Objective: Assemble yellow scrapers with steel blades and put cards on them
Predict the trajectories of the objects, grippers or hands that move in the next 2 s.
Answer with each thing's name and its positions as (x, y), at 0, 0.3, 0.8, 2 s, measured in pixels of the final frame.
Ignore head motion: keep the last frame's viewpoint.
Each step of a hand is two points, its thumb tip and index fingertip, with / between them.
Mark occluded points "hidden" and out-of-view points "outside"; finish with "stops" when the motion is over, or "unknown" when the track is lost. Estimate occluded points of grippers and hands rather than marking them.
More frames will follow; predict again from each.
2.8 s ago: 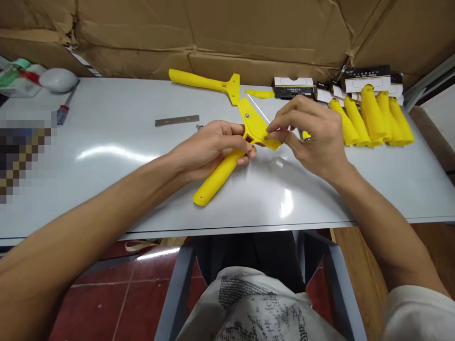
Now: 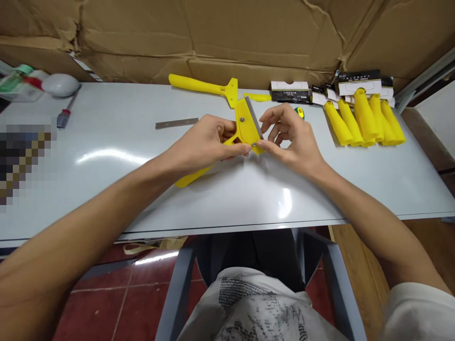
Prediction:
right hand: (251, 146)/(257, 128) (252, 142)/(252, 141) (254, 136)/(255, 142) (247, 146)/(264, 131)

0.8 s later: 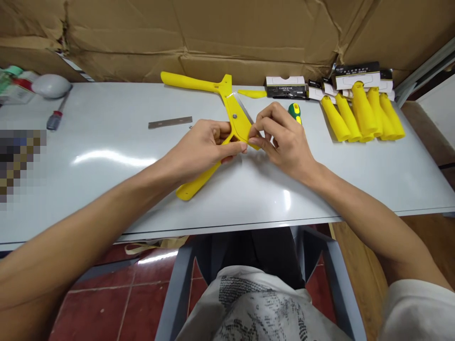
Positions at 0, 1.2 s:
right hand: (248, 134)/(250, 139) (238, 144)/(258, 128)

